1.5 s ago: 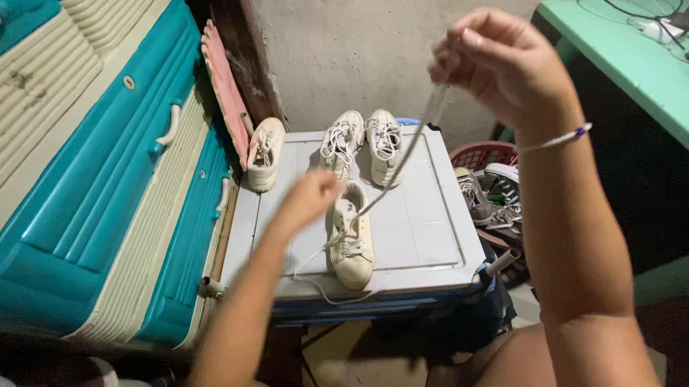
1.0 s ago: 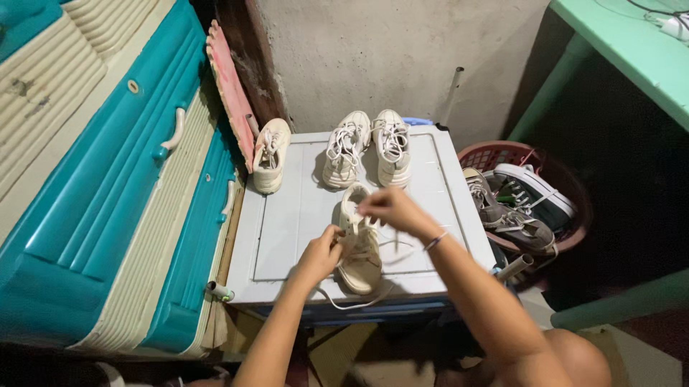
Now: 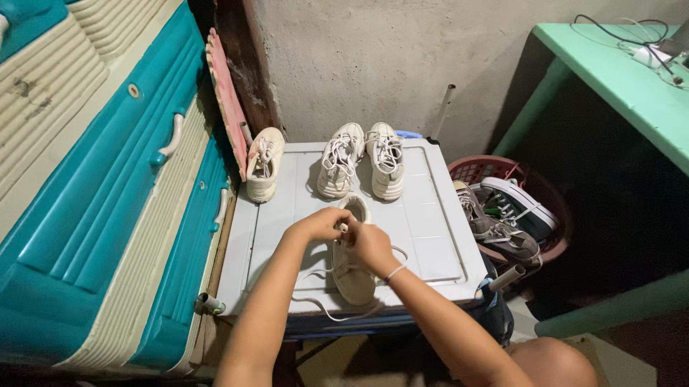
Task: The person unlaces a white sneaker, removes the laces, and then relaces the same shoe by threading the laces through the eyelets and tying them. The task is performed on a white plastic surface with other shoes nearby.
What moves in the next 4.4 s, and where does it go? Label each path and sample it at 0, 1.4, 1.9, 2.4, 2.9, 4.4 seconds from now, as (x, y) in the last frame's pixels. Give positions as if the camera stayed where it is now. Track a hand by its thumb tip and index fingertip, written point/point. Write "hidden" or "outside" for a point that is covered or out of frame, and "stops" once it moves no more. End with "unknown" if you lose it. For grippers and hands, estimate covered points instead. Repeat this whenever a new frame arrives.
white shoelace: (347, 266) (358, 260) (358, 260) (357, 263) (350, 262) (357, 232)
left hand: (343, 236)/(351, 225) (343, 251)/(347, 228) (343, 255)/(346, 233) (343, 246)/(338, 240) (344, 244)/(342, 250) (341, 240)/(340, 230)
right hand: (347, 243)/(351, 237) (355, 242)/(354, 234) (358, 245)/(353, 240) (359, 241)/(353, 237) (358, 243)/(350, 237) (424, 106)/(430, 82)

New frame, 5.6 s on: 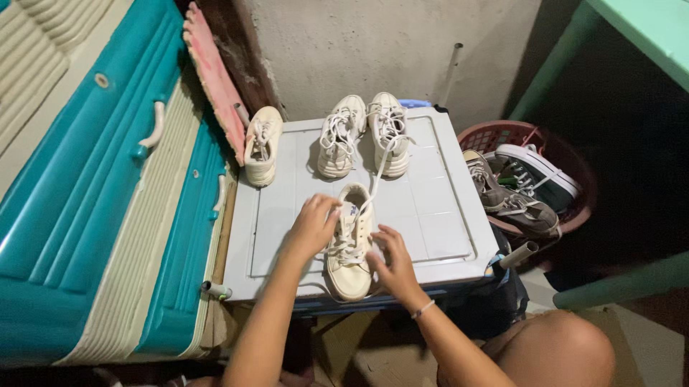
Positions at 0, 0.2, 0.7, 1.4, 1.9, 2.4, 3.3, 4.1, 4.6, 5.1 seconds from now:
white shoelace: (349, 245) (351, 248) (350, 248) (348, 242) (342, 249) (371, 236) (388, 226) (369, 241) (364, 239) (359, 242)
left hand: (339, 213)/(338, 208) (355, 216)/(347, 213) (352, 235)/(346, 230) (348, 215)/(345, 207) (333, 256)/(327, 260) (351, 231)/(354, 230) (366, 236)/(360, 236) (362, 233)/(358, 234) (360, 233)/(356, 235) (357, 238)/(359, 232)
right hand: (367, 253)/(372, 235) (366, 263)/(372, 243) (358, 266)/(368, 248) (360, 264)/(370, 243) (356, 262)/(358, 239) (440, 203)/(433, 205) (607, 101)/(610, 103) (408, 190)/(402, 190) (371, 238)/(371, 237) (363, 236)/(367, 232)

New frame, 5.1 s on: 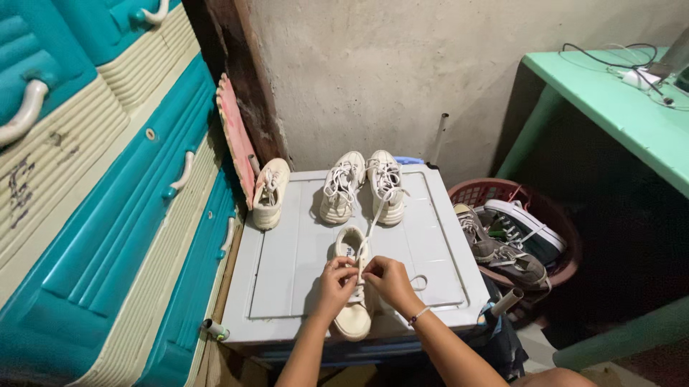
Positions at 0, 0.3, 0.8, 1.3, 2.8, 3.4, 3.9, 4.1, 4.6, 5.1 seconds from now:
white shoelace: (358, 281) (356, 287) (354, 253) (353, 250) (355, 244) (359, 245) (355, 250) (361, 257) (358, 277) (356, 272)
left hand: (357, 277)/(359, 271) (353, 274)/(354, 271) (315, 157)/(312, 158) (325, 196)/(327, 174) (343, 254)/(344, 250) (340, 192)/(340, 176) (370, 190)/(371, 183) (351, 252)/(368, 243) (358, 267)/(353, 265) (356, 273)/(355, 266)
right hand: (363, 274)/(366, 271) (359, 283)/(361, 267) (356, 285)/(362, 263) (355, 259)/(356, 252) (376, 154)/(370, 167) (365, 121)/(364, 127) (342, 178)/(338, 180) (328, 163)/(327, 170) (299, 203)/(289, 162) (374, 281)/(374, 272)

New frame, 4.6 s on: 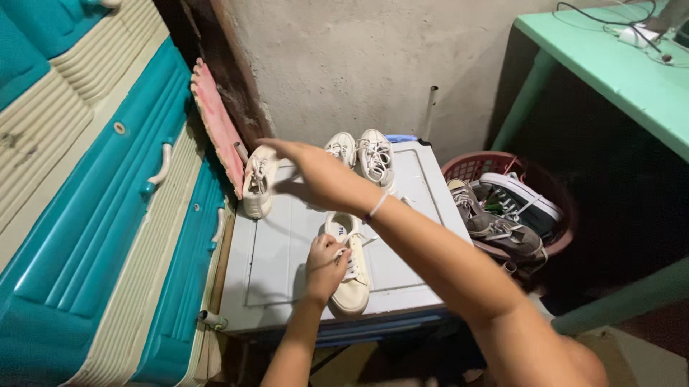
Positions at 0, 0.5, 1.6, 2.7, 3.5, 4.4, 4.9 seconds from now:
white shoelace: (351, 261) (349, 256) (345, 258) (334, 266) (329, 259) (337, 259) (338, 259)
left hand: (350, 251)/(345, 249) (349, 257)/(348, 250) (334, 237)/(333, 237) (297, 241)/(306, 241) (318, 253)/(320, 255) (326, 249)/(323, 250) (330, 248)/(328, 249)
right hand: (279, 190)/(266, 149) (367, 264)/(367, 255) (364, 257)/(366, 237) (337, 292)/(339, 286) (340, 258)/(334, 248) (346, 248)/(342, 241) (342, 251)/(341, 243)

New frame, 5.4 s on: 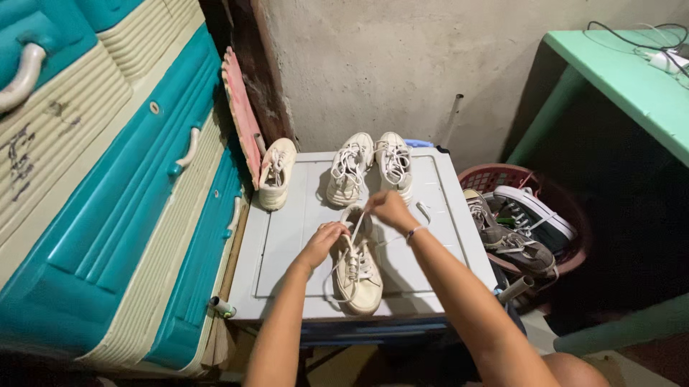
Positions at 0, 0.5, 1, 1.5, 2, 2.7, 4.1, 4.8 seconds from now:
white shoelace: (354, 249) (370, 224) (369, 228) (363, 261) (361, 255) (362, 253) (378, 239) (386, 242)
left hand: (339, 231)/(347, 238) (339, 234)/(345, 232) (339, 235)/(344, 231) (342, 235)/(348, 226) (345, 236)/(347, 231) (344, 237)/(346, 231) (376, 239)/(374, 237) (384, 249)/(381, 248)
right hand: (370, 210)/(367, 209) (431, 121)/(428, 119) (438, 120)/(435, 113) (362, 257)/(360, 252) (362, 241)/(360, 235) (364, 226)/(371, 224) (435, 200)/(434, 198) (421, 203)/(414, 210)

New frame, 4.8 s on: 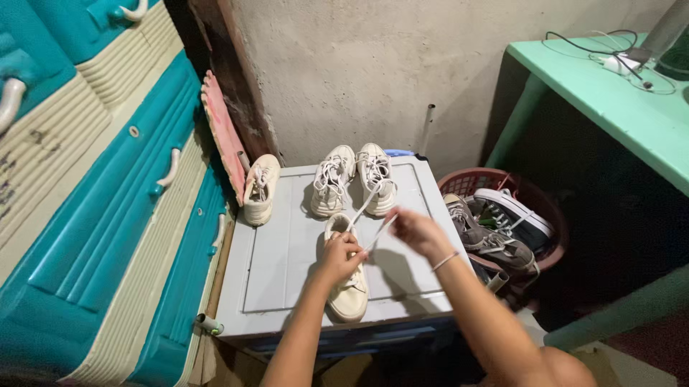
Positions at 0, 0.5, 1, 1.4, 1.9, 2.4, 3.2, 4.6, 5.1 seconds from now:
white shoelace: (367, 249) (379, 245) (354, 260) (350, 261) (347, 261) (343, 263) (340, 241) (346, 260) (347, 261)
left hand: (366, 256)/(363, 255) (367, 260)/(364, 259) (338, 256)/(343, 255) (340, 254)/(345, 253) (343, 256)/(346, 251) (343, 256)/(343, 252) (283, 156)/(286, 151) (343, 251)/(349, 247) (343, 256)/(345, 250)
right hand: (399, 209)/(393, 217) (494, 149)/(483, 151) (374, 232)/(371, 235) (358, 254)/(360, 256) (356, 252)/(361, 255) (349, 262)/(361, 230) (343, 287)/(362, 284) (343, 283)/(358, 272) (343, 283)/(359, 272)

